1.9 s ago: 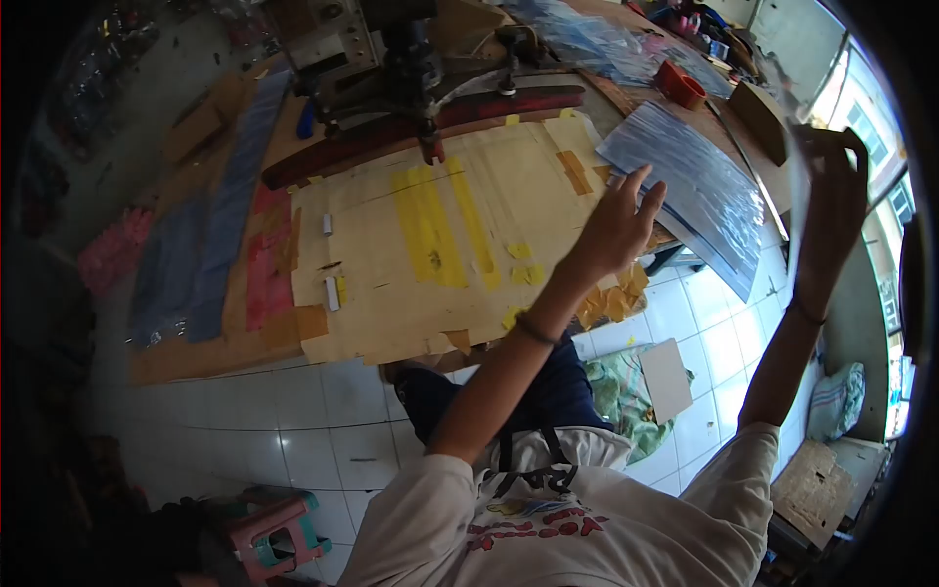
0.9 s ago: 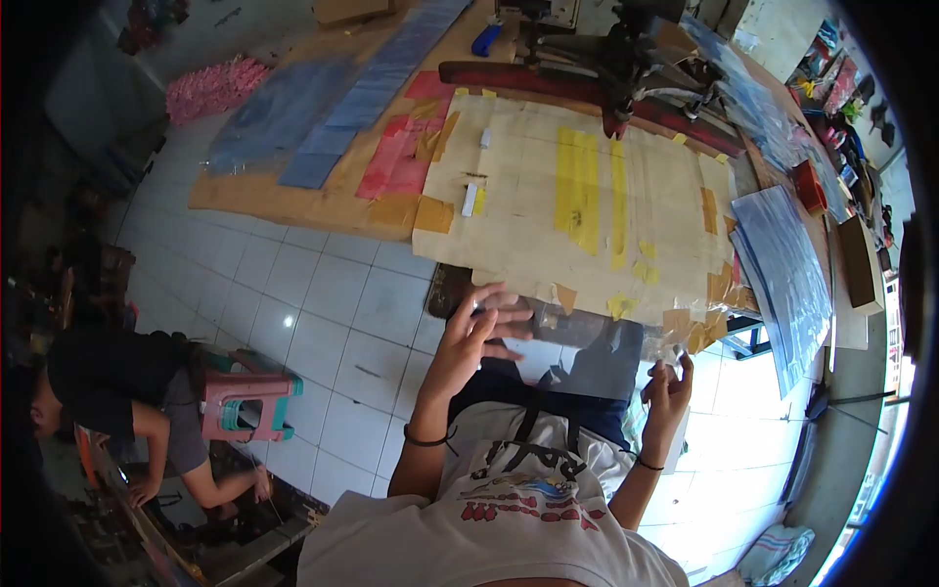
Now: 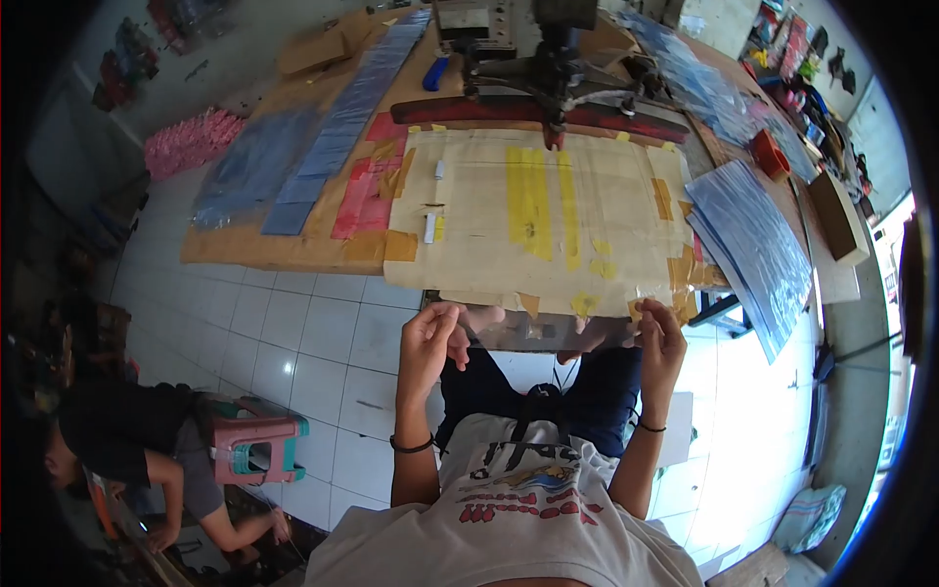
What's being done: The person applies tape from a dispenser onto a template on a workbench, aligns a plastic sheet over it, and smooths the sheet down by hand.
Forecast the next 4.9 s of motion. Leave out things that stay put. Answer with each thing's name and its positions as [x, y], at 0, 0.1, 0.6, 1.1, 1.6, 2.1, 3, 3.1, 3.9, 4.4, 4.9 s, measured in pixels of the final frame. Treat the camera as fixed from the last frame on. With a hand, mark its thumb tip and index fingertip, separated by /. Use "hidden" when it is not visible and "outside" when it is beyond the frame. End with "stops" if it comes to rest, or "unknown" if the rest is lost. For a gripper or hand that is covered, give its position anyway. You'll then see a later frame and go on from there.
clear plastic sheet: [546, 326] [548, 326] [577, 330] [567, 321] [556, 321] [544, 270] [543, 243] [545, 244] [542, 273] [545, 254] [546, 229]
left hand: [451, 304]/[464, 312] [450, 305]/[464, 314] [451, 312]/[466, 323] [463, 316]/[480, 328] [461, 323]/[478, 336] [433, 283]/[420, 300] [484, 236]/[473, 207] [490, 242]/[476, 212] [538, 238]/[520, 201] [520, 204]/[494, 167] [511, 198]/[479, 160]
right hand: [648, 315]/[643, 303] [642, 318]/[638, 306] [685, 325]/[686, 321] [682, 300]/[698, 290] [651, 340]/[647, 332] [670, 298]/[677, 317] [608, 234]/[611, 208] [613, 240]/[618, 214] [582, 337]/[582, 310] [578, 279]/[584, 237] [575, 242]/[580, 209]

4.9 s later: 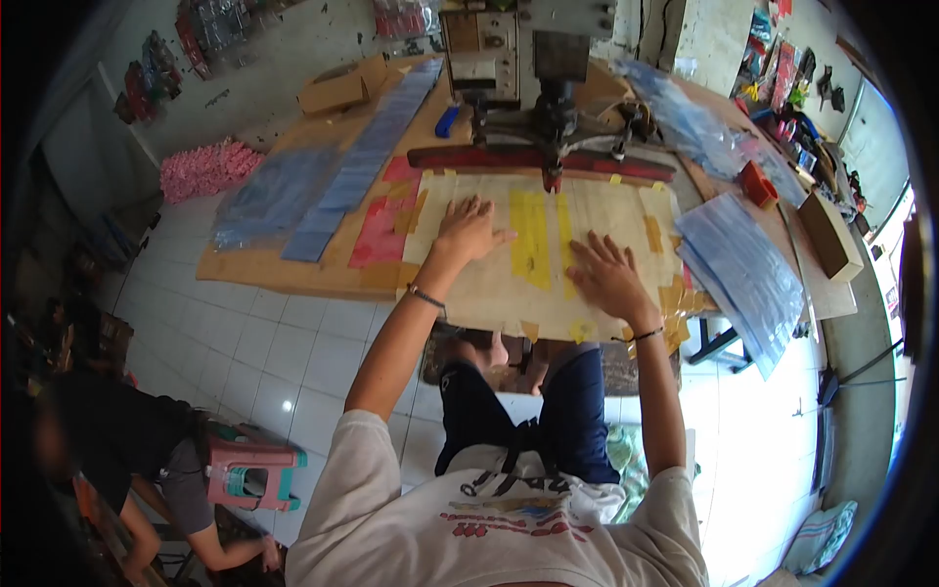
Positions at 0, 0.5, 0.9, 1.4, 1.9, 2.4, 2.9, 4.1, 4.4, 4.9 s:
clear plastic sheet: [546, 264] [544, 255] [542, 255] [544, 255] [543, 257] [542, 256] [541, 256] [542, 259] [547, 259] [547, 245]
left hand: [514, 235]/[485, 202] [498, 232]/[475, 198] [458, 197]/[466, 190] [469, 218]/[468, 198] [472, 219]/[467, 194] [472, 218]/[467, 192] [459, 204]/[462, 193] [452, 210]/[450, 208] [454, 239]/[452, 224] [455, 254]/[450, 230]
right hand: [571, 273]/[576, 245] [591, 263]/[594, 241] [608, 255]/[607, 236] [610, 256]/[608, 240] [610, 256]/[608, 244] [607, 258]/[607, 241] [611, 258]/[610, 241] [616, 254]/[614, 246] stops

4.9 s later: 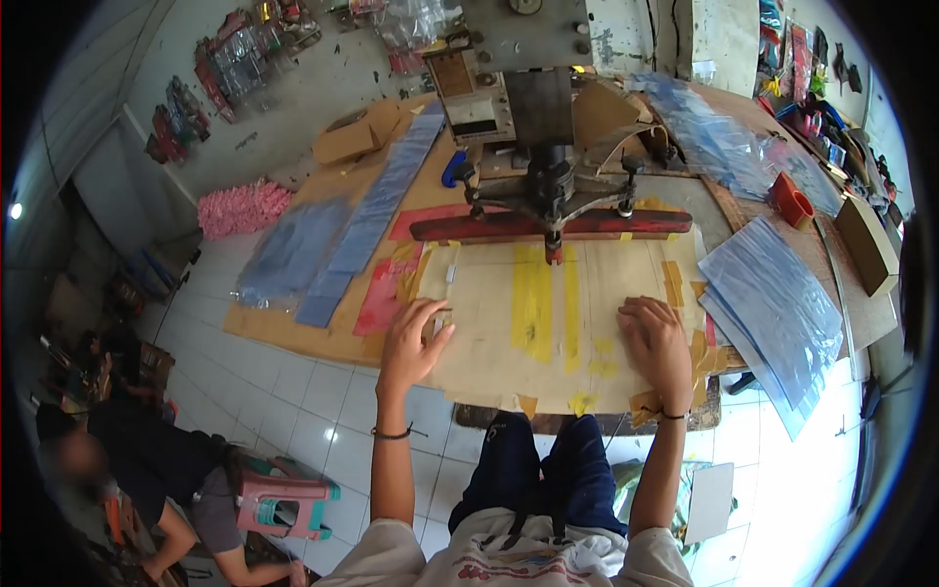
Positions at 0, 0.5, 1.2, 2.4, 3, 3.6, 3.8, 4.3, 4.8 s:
clear plastic sheet: [546, 316] [545, 314] [541, 319] [538, 324] [534, 359] [549, 340] stops
left hand: [450, 327]/[445, 302] [450, 327]/[447, 311] [449, 327]/[446, 313] [448, 330]/[444, 315] [456, 338]/[455, 317] stops
right hand: [629, 321]/[628, 314] [628, 320]/[629, 313] [627, 321]/[625, 312] [587, 319]/[593, 290] [595, 332]/[596, 303] [583, 251]/[595, 228] [577, 251]/[587, 228] [578, 251]/[591, 232] [607, 240]/[606, 230]

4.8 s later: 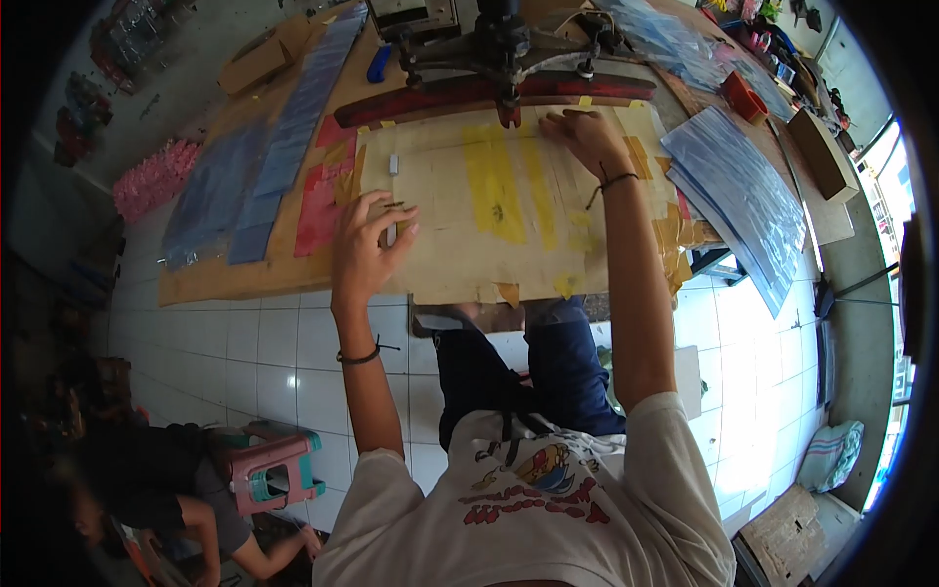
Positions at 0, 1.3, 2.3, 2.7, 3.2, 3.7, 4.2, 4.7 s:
right hand: [563, 115]/[558, 107] [547, 118]/[547, 105] [540, 117]/[541, 97] [535, 118]/[536, 101] [525, 121]/[544, 96] [523, 121]/[533, 95] [514, 123]/[531, 100] [540, 116]/[549, 101]

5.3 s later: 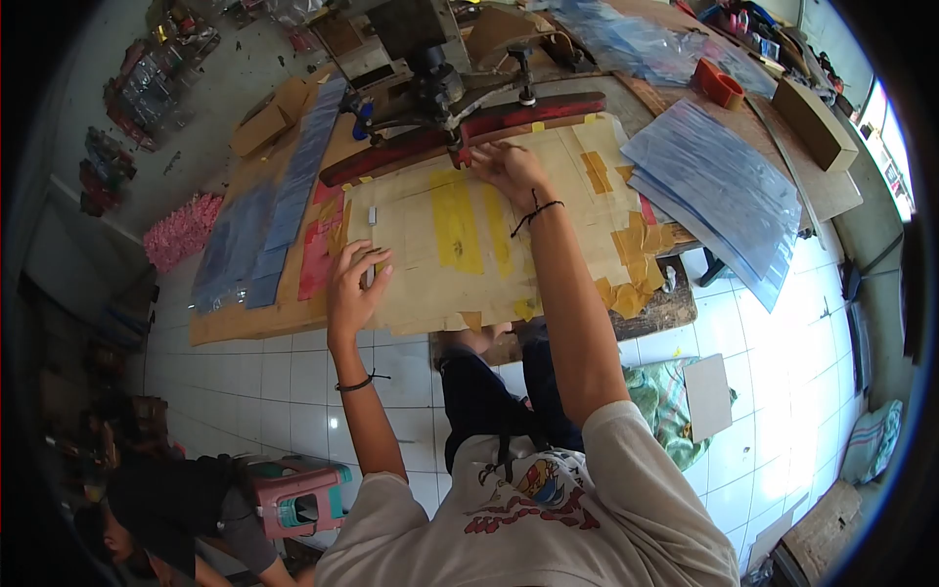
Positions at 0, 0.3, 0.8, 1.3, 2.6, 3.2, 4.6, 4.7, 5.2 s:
clear plastic sheet: [477, 247] [475, 246] [479, 271] [482, 264] [528, 254] [528, 253] [521, 270] [517, 272] [527, 279]
left hand: [388, 269]/[386, 253] [389, 272]/[387, 258] [450, 268]/[432, 232] [450, 258]/[434, 240] [459, 241]/[476, 218] [481, 246]/[503, 224] [461, 270]/[455, 233] [486, 276]/[479, 238] [456, 284]/[448, 251]
right hand: [496, 149]/[486, 145] [505, 171]/[496, 159] [510, 253]/[516, 210] [535, 246]/[535, 212] [599, 205]/[592, 197] [579, 212]/[579, 207] [573, 244]/[575, 207] [537, 262]/[531, 224] [590, 239]/[589, 210]

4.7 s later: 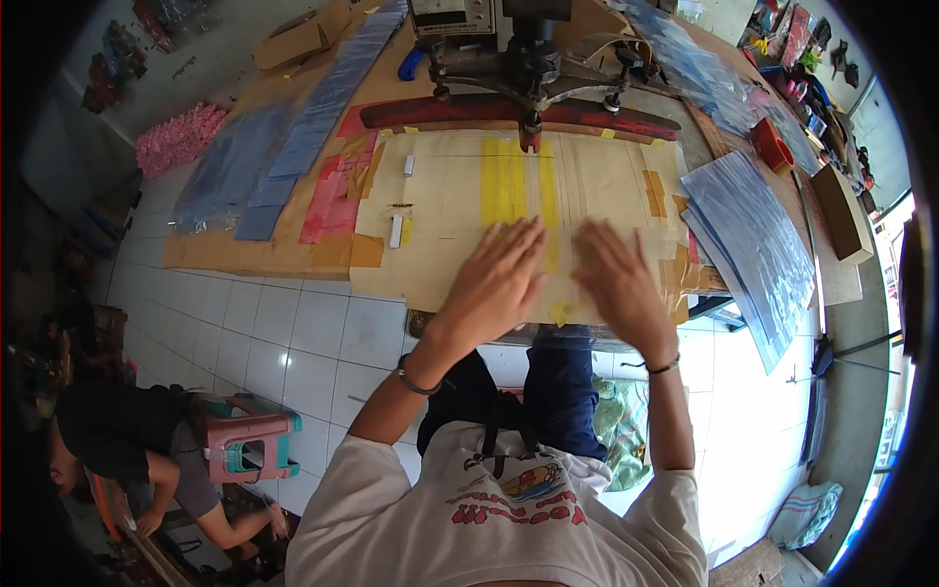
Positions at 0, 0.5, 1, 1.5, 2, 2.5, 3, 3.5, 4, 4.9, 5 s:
clear plastic sheet: [565, 276] [571, 285] [570, 284] [578, 268] [546, 268] [521, 259] [522, 221] [515, 217] stops
left hand: [532, 271]/[534, 228] [497, 271]/[495, 233] [523, 249]/[518, 223] [502, 220]/[498, 220] [416, 204]/[413, 166] [508, 268]/[495, 216] [482, 191]/[468, 159] [465, 173]/[456, 145] [458, 165]/[445, 138] [455, 166]/[440, 145] [454, 166]/[439, 145]
right hand: [587, 270]/[591, 231] [641, 262]/[646, 233] [632, 256]/[642, 235] [682, 187]/[692, 158] [690, 167]/[706, 139] [561, 243]/[571, 212] [565, 191]/[570, 164] [554, 166]/[554, 146] [566, 158]/[565, 143] [566, 163]/[575, 142] [566, 164]/[575, 143]

